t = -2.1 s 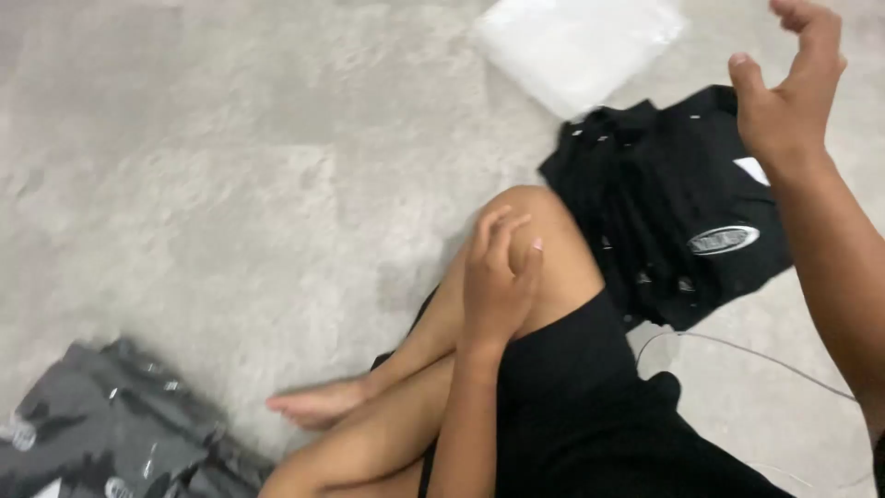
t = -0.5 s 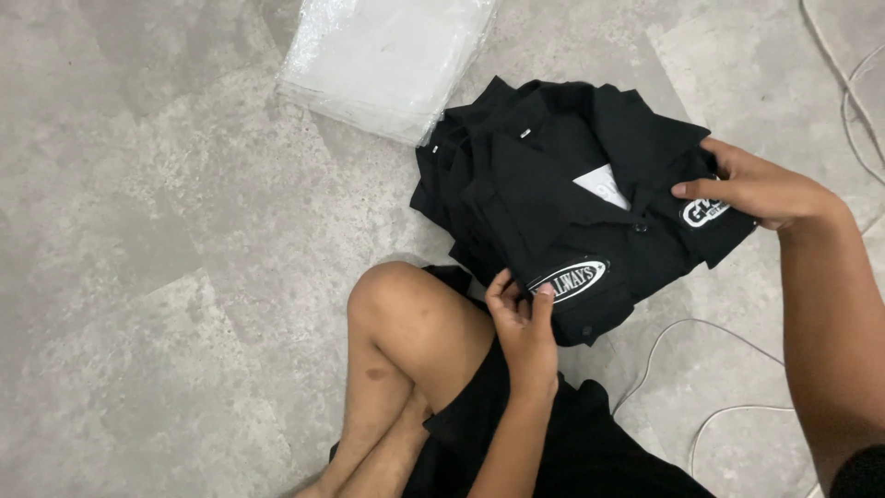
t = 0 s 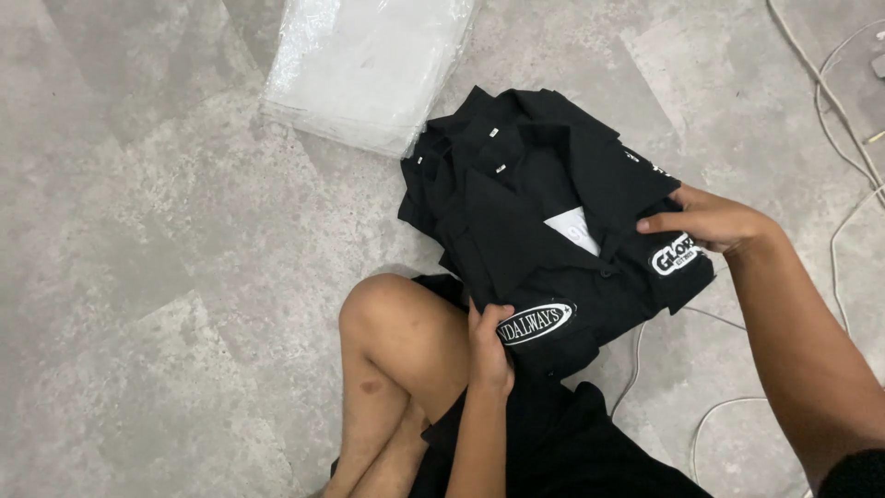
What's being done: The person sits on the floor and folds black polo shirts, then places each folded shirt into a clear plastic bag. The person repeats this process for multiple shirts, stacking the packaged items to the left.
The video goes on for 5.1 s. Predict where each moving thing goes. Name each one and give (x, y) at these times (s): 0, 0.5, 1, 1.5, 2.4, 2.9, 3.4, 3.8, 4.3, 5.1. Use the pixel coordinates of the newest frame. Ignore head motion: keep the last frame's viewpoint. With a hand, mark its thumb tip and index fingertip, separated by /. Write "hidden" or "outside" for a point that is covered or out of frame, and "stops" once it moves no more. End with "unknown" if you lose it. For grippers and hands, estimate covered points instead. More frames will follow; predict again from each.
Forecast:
folded black polo shirt: (578, 249) (475, 278) (207, 403) (260, 397) (266, 395) (270, 391) (275, 387) (270, 390) (256, 412) (274, 395)
left hand: (510, 305)/(496, 270) (435, 351)/(411, 320) (211, 466)/(175, 459) (244, 458)/(246, 463) (253, 451)/(265, 450) (242, 447)/(245, 446) (208, 460)/(202, 460) (208, 455)/(211, 452) (212, 437)/(178, 450) (260, 438)/(248, 458)
right hand: (638, 227)/(617, 209) (578, 249)/(538, 205) (205, 384)/(175, 346) (261, 366)/(251, 329) (262, 368)/(265, 334) (262, 372)/(280, 330) (234, 344)/(235, 331) (220, 349)/(218, 347) (222, 412)/(197, 392) (283, 394)/(269, 343)

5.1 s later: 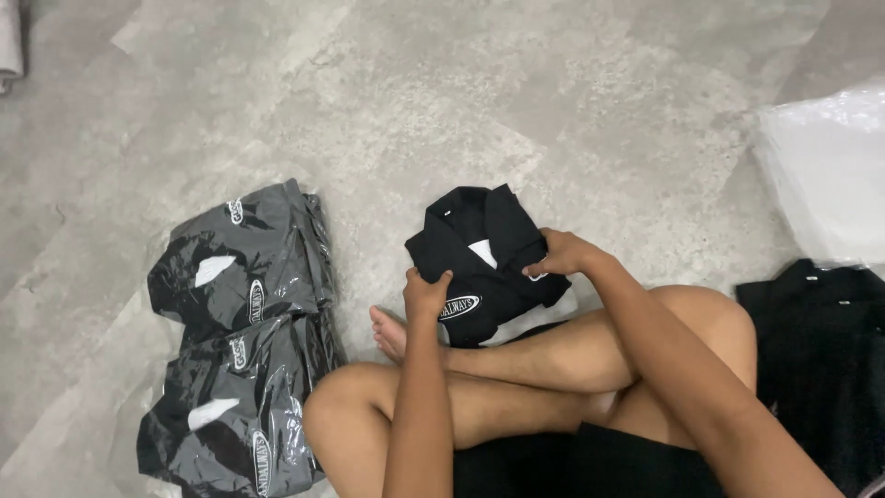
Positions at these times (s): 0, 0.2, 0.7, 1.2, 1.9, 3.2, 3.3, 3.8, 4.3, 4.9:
clear plastic bag: hidden hidden hidden outside outside (690, 188) (644, 180) (478, 214) (464, 228) (441, 235)
left hand: (450, 272)/(417, 270) (451, 277)/(418, 266) (488, 280)/(467, 257) (523, 272)/(521, 268) (866, 207)/(803, 232) (635, 220)/(631, 219) (578, 225)/(570, 223) (436, 296)/(379, 274) (469, 290)/(445, 258) (432, 287)/(426, 256)
right hand: (521, 274)/(540, 237) (560, 235)/(571, 219) outside (878, 269)/(883, 241) (876, 270)/(874, 265) (824, 179)/(823, 161) (759, 168)/(757, 150) (564, 194)/(567, 187) (553, 212)/(585, 194) (508, 303)/(498, 252)

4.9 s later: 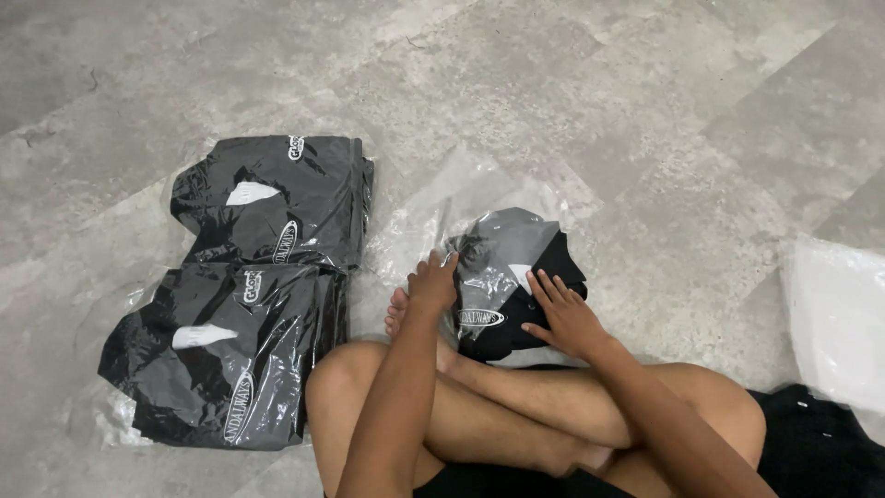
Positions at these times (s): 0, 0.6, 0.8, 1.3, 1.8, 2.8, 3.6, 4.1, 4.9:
folded black polo shirt: (514, 284) (599, 283) (623, 297) (636, 296) (631, 297) (613, 309) (596, 310) (596, 313) (615, 294)
clear plastic bag: (470, 242) (476, 234) (488, 240) (468, 233) (463, 230) (463, 223) (463, 223) (463, 223) (464, 215)
left hand: (451, 287)/(454, 256) (440, 289)/(433, 266) (472, 309)/(460, 263) (490, 326)/(467, 267) (478, 300)/(473, 306) (563, 323)/(524, 316) (555, 319)/(528, 310) (553, 302)/(529, 303) (478, 307)/(473, 295)
right hand: (522, 327)/(528, 277) (574, 306)/(611, 317) (607, 330)/(622, 290) (602, 315)/(644, 278) (639, 255)/(667, 240) (615, 271)/(615, 257) (596, 296)/(593, 278) (550, 352)/(581, 282) (594, 313)/(622, 264)

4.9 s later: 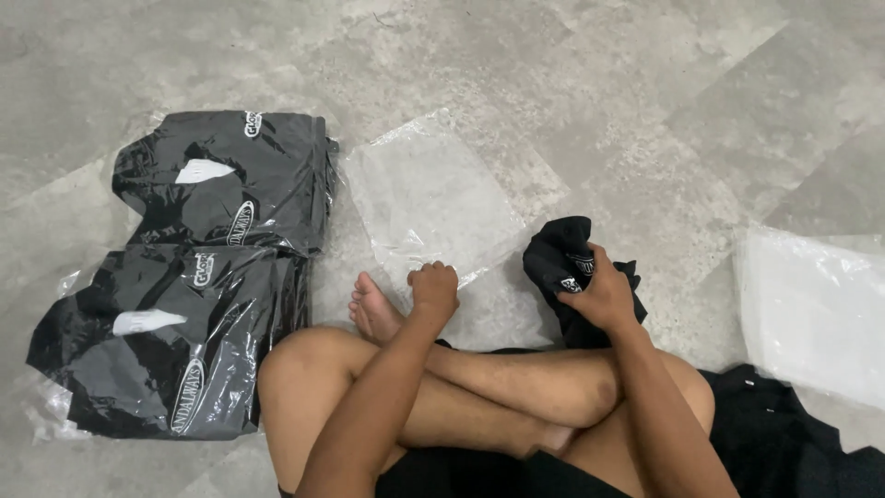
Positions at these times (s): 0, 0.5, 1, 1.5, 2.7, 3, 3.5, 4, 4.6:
folded black polo shirt: (581, 279) (557, 287) (557, 281) (555, 276) (539, 277) (533, 278) (521, 261) (490, 273) (488, 275)
clear plastic bag: (433, 202) (429, 196) (453, 202) (470, 214) (475, 239) (472, 239) (476, 210) (489, 207) (491, 216)
left hand: (447, 295)/(442, 283) (449, 272)/(449, 280) (486, 264)/(486, 260) (525, 282)/(523, 281) (463, 255)/(441, 267) (487, 287)/(448, 307) (473, 269)/(454, 281) (426, 245)/(415, 248) (431, 252)/(422, 254)
right hand: (560, 298)/(587, 249) (542, 313)/(548, 255) (540, 301)/(550, 243) (512, 286)/(536, 252) (526, 284)/(546, 242) (529, 317)/(560, 263) (556, 258)/(568, 245) (583, 251)/(585, 252) (554, 274)/(552, 272)

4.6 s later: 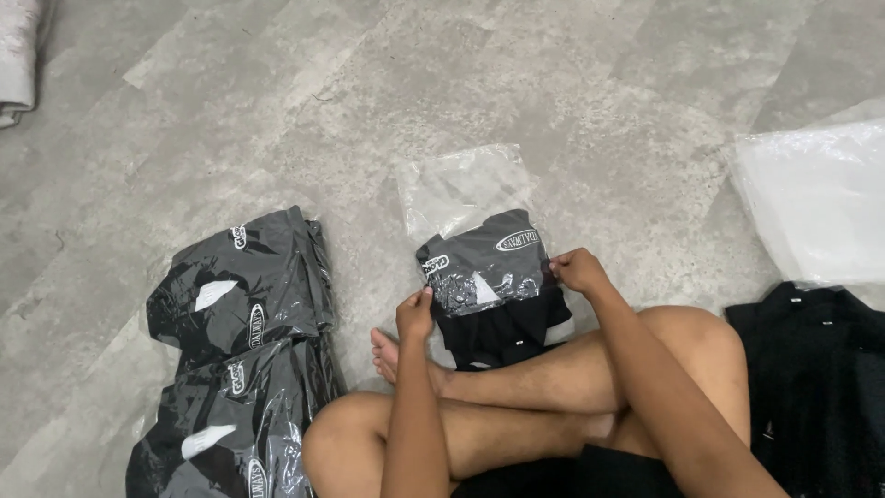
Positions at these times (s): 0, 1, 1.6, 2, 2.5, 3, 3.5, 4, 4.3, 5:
folded black polo shirt: (489, 288) (489, 292) (482, 273) (485, 284) (480, 274) (479, 248) (473, 249) (472, 244) (483, 241) (482, 240)
left hand: (429, 287)/(423, 290) (435, 294)/(431, 311) (440, 289)/(445, 301) (449, 296)/(433, 314) (454, 303)/(438, 315) (456, 285)/(451, 313) (499, 316)/(493, 265) (499, 295)/(496, 274) (453, 274)/(432, 257) (450, 290)/(450, 295)
right hand: (552, 265)/(551, 262) (514, 272)/(529, 267) (531, 253)/(535, 264) (530, 274)/(540, 272) (529, 270)/(547, 270) (553, 242)/(541, 253) (549, 285)/(521, 289) (539, 274)/(512, 280) (542, 276)/(521, 276) (510, 267)/(498, 268)

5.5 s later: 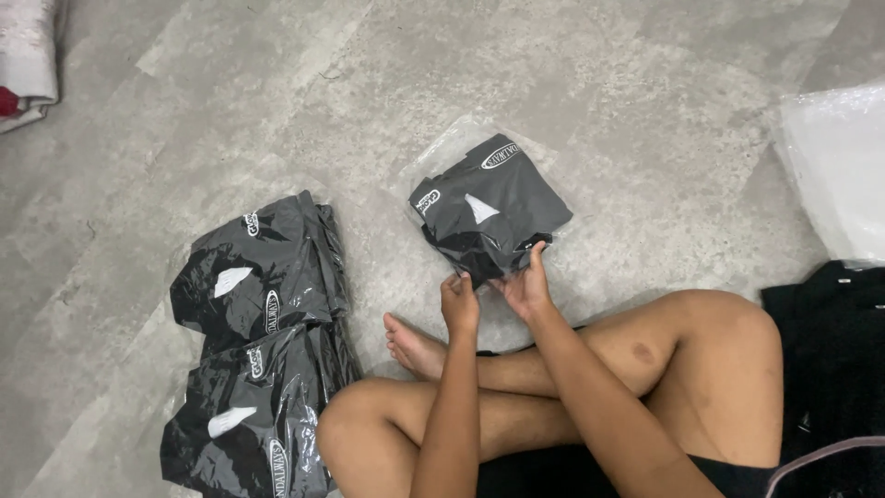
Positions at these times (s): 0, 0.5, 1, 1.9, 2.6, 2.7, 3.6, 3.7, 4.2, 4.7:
folded black polo shirt: (487, 209) (489, 208) (488, 207) (467, 190) (467, 188) (465, 188) (465, 192) (465, 192) (466, 214) (492, 243)
clear plastic bag: (481, 196) (484, 195) (482, 193) (477, 207) (483, 206) (480, 206) (473, 208) (475, 208) (472, 223) (489, 249)
left hand: (464, 274)/(453, 279) (511, 276)/(512, 268) (505, 273)/(509, 266) (469, 271)/(439, 265) (462, 282)/(453, 278) (452, 283)/(441, 280) (445, 275)/(452, 284) (447, 278)/(454, 285) (428, 289)/(439, 298) (393, 267)/(396, 284)
right hand: (544, 239)/(504, 239) (536, 258)/(516, 250) (511, 246)/(514, 249) (547, 220)/(546, 217) (574, 208)/(585, 198) (576, 195)/(585, 191) (549, 209)/(558, 200) (551, 214)/(557, 206) (544, 248)/(546, 252) (582, 194)/(586, 209)

